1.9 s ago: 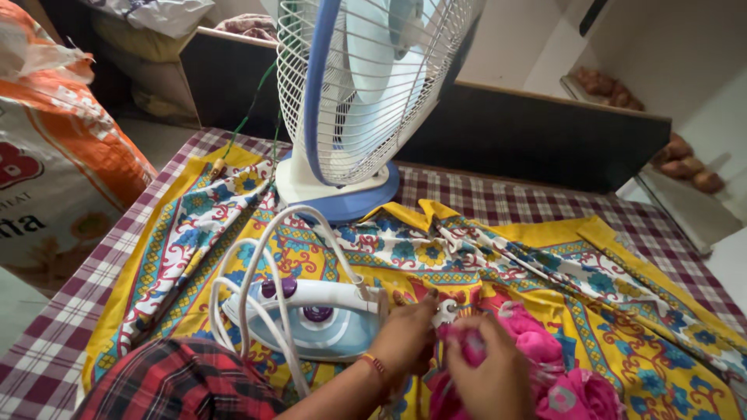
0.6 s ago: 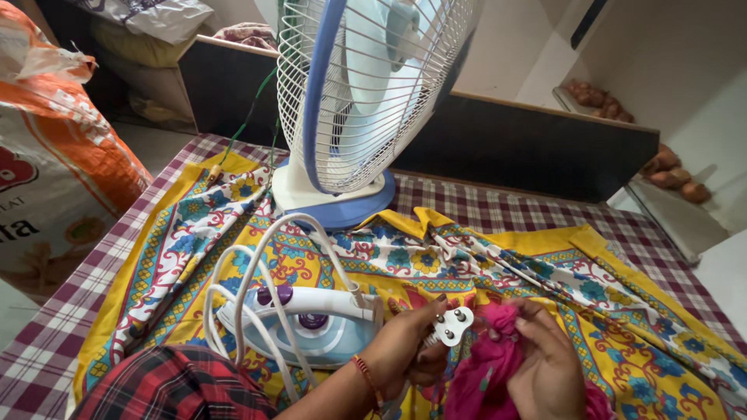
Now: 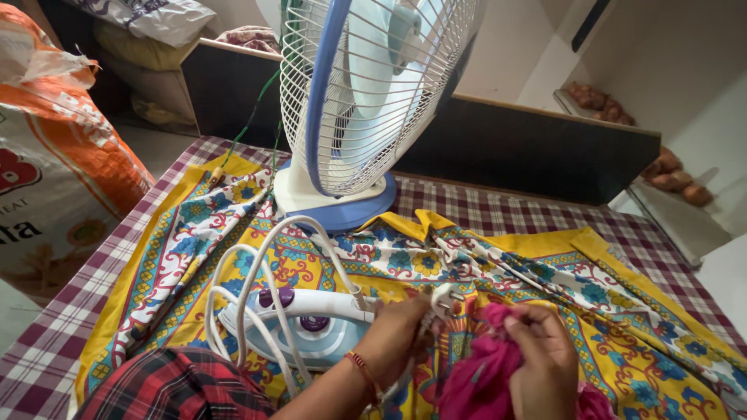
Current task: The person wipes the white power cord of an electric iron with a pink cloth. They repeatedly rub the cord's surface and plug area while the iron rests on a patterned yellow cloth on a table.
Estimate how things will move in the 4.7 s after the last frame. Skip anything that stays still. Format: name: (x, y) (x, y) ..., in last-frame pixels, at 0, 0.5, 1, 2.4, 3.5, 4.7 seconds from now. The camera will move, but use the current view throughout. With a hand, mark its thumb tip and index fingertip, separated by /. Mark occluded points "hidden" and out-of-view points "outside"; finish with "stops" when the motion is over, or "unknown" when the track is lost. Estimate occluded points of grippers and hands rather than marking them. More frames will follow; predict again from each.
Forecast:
pink cloth: (488, 371) (485, 374) (471, 386) (534, 378) (470, 385) outside
white power cord with plug: (263, 327) (252, 345) (256, 344) (254, 341) (256, 344) (227, 353)
left hand: (424, 294)/(436, 325) (462, 334)/(450, 301) (462, 344)/(456, 318) (453, 353)/(451, 316) (457, 337)/(459, 310) (422, 372)/(412, 337)
right hand: (511, 322)/(515, 309) (498, 328)/(500, 308) (468, 335)/(470, 322) (464, 338)/(492, 321) (470, 333)/(480, 316) (528, 369)/(525, 355)

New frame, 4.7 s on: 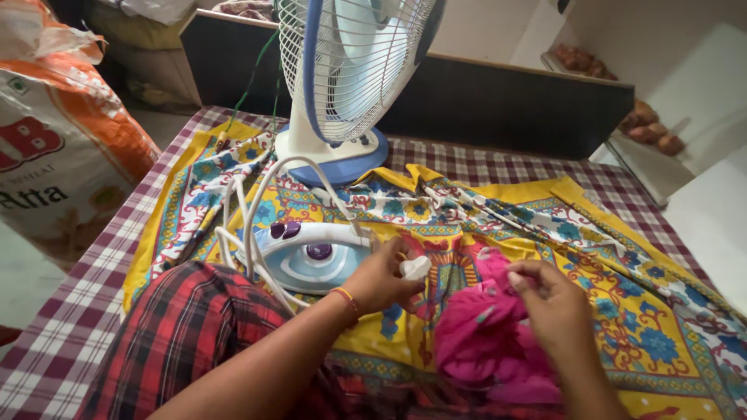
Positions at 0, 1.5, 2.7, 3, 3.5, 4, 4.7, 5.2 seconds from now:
pink cloth: (490, 329) (510, 310) (514, 300) (482, 318) (468, 307) (475, 306) (510, 300) (514, 305)
white power cord with plug: (263, 271) (281, 261) (283, 268) (296, 256) (325, 248) (327, 252) stops
left hand: (424, 283)/(415, 258) (427, 295)/(431, 268) (439, 288)/(422, 240) (421, 272)/(416, 272) (438, 282)/(423, 281) (432, 266)/(422, 271) (441, 268)/(444, 284) (439, 260)/(435, 277)
right hand: (512, 277)/(511, 268) (446, 274)/(456, 267) (451, 290)/(440, 253) (487, 269)/(509, 228) (464, 250)/(486, 229) (478, 250)/(494, 241) (447, 279)/(439, 244) (447, 276)/(442, 256)

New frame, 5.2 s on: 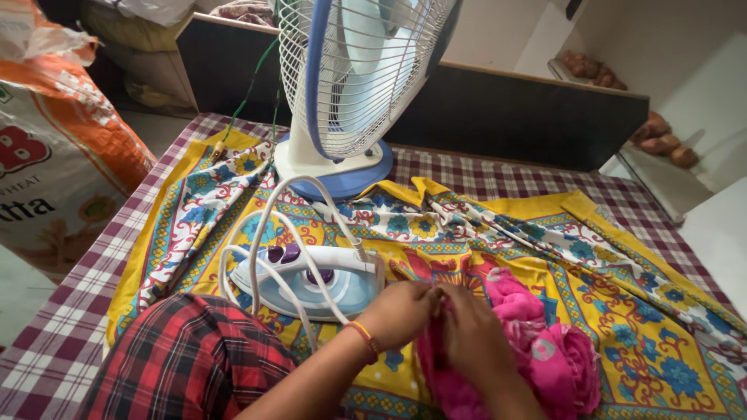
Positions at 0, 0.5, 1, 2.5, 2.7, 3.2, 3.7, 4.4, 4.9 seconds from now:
pink cloth: (523, 344) (526, 347) (534, 348) (527, 343) (528, 345) (501, 385) (495, 358) (534, 332) (489, 345)
white power cord with plug: (321, 282) (324, 277) (331, 274) (324, 268) (326, 271) (345, 262) (341, 270) (338, 274) (324, 276)
left hand: (439, 291)/(435, 308) (445, 305)/(439, 310) (443, 318)/(435, 309) (432, 306)/(424, 306) (436, 307)/(429, 302) (459, 314)/(454, 303) (462, 296)/(448, 305) (446, 310)/(437, 311) (440, 287)/(426, 301)
right hand: (448, 309)/(443, 287) (463, 312)/(446, 283) (472, 311)/(449, 281) (460, 303)/(440, 276) (459, 316)/(438, 275) (477, 311)/(464, 279) (490, 292)/(471, 260) (468, 304)/(448, 270) (486, 284)/(474, 259)

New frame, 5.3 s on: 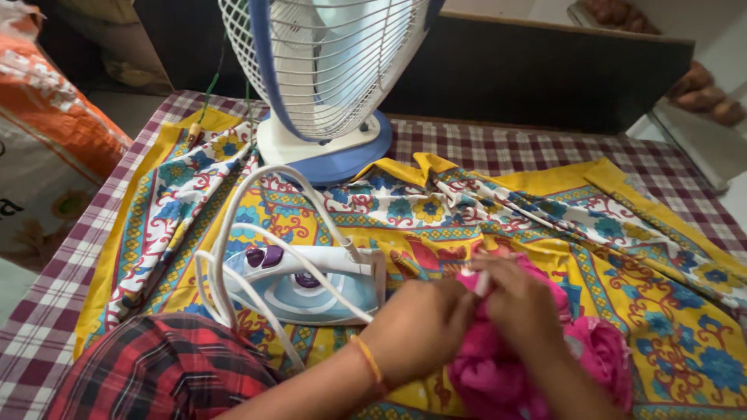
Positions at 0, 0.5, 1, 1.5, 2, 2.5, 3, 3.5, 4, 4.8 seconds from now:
pink cloth: (502, 356) (530, 314) (502, 348) (539, 327) (496, 354) (488, 356) (490, 357) (491, 339) (504, 309) (476, 335)
white power cord with plug: (321, 278) (299, 276) (317, 270) (308, 275) (311, 277) (312, 279) (311, 281) (298, 271) (286, 262) (303, 266)
left hand: (474, 310)/(461, 322) (443, 276)/(437, 302) (443, 303)/(446, 304) (431, 290)/(419, 294) (446, 298)/(434, 303) (449, 301)/(433, 308) (453, 310)/(438, 313) (427, 269)/(422, 283) (412, 250)/(402, 264) (429, 288)/(420, 286)
right hand: (501, 289)/(479, 266) (542, 271)/(537, 217) (512, 278)/(489, 252) (481, 287)/(448, 252) (500, 282)/(481, 248) (497, 284)/(475, 252) (476, 278)/(472, 245) (499, 291)/(506, 247) (531, 257)/(523, 236) (489, 280)/(471, 246)

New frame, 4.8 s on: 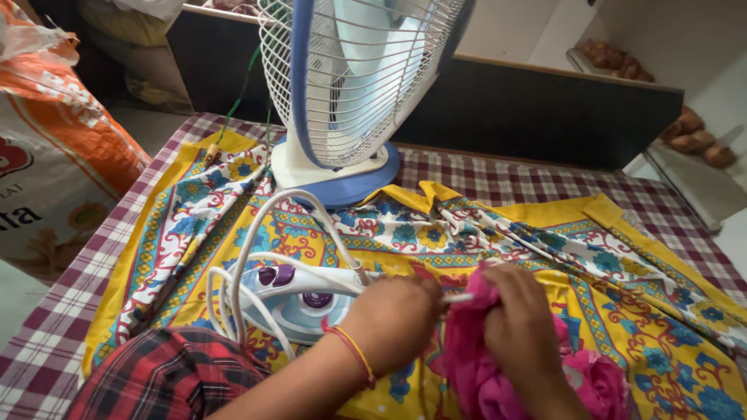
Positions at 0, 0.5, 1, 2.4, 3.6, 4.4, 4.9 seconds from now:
pink cloth: (488, 356) (498, 372) (552, 359) (504, 352) (548, 356) (537, 356) (538, 353)
white power cord with plug: (324, 275) (340, 288) (333, 291) (455, 292) (331, 288) (322, 277) (325, 288)
left hand: (444, 306)/(435, 303) (464, 319)/(453, 323) (456, 312)/(448, 321) (426, 315)/(414, 314) (450, 316)/(437, 316) (416, 316)/(410, 310) (428, 323)/(418, 320)
right hand: (503, 303)/(487, 269) (501, 310)/(487, 279) (484, 317)/(460, 282) (530, 295)/(513, 256) (484, 314)/(458, 284) (451, 324)/(442, 291) (461, 324)/(445, 285)

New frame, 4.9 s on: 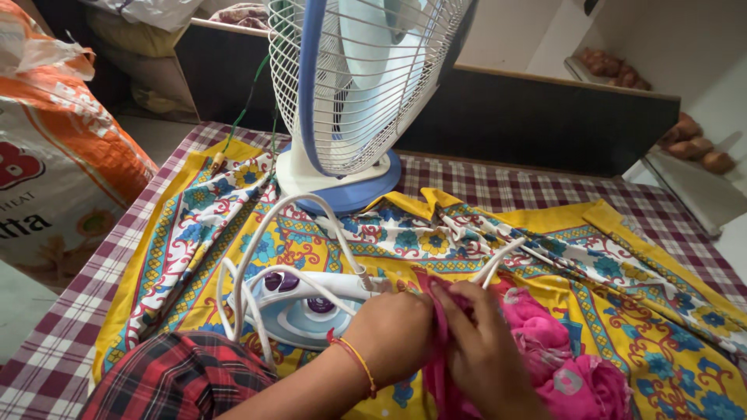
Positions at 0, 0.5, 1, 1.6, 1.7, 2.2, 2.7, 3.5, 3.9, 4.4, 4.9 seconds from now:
pink cloth: (535, 356) (486, 363) (489, 358) (500, 354) (505, 353) (519, 346) (558, 393) (555, 410) (512, 399) (579, 371) (542, 367)
white power cord with plug: (327, 294) (334, 301) (333, 297) (449, 306) (444, 297) (451, 286) (446, 335) (445, 335) (448, 318) (448, 310) (460, 311)
left hand: (428, 328)/(418, 326) (436, 333)/(430, 334) (441, 336)/(437, 336) (414, 342)/(405, 329) (395, 318)/(379, 313) (402, 321)/(400, 310) (445, 342)/(435, 330) (434, 341)/(417, 334) (407, 310)/(392, 311) (406, 308)/(394, 310) (429, 317)/(420, 326)
right hand: (460, 329)/(444, 291) (490, 314)/(481, 273) (503, 312)/(487, 273) (533, 306)/(526, 270) (546, 305)/(540, 271) (558, 286)/(566, 271) (481, 333)/(469, 289) (473, 356)/(457, 322) (532, 332)/(516, 305) (655, 325)/(654, 299) (588, 319)/(573, 298)

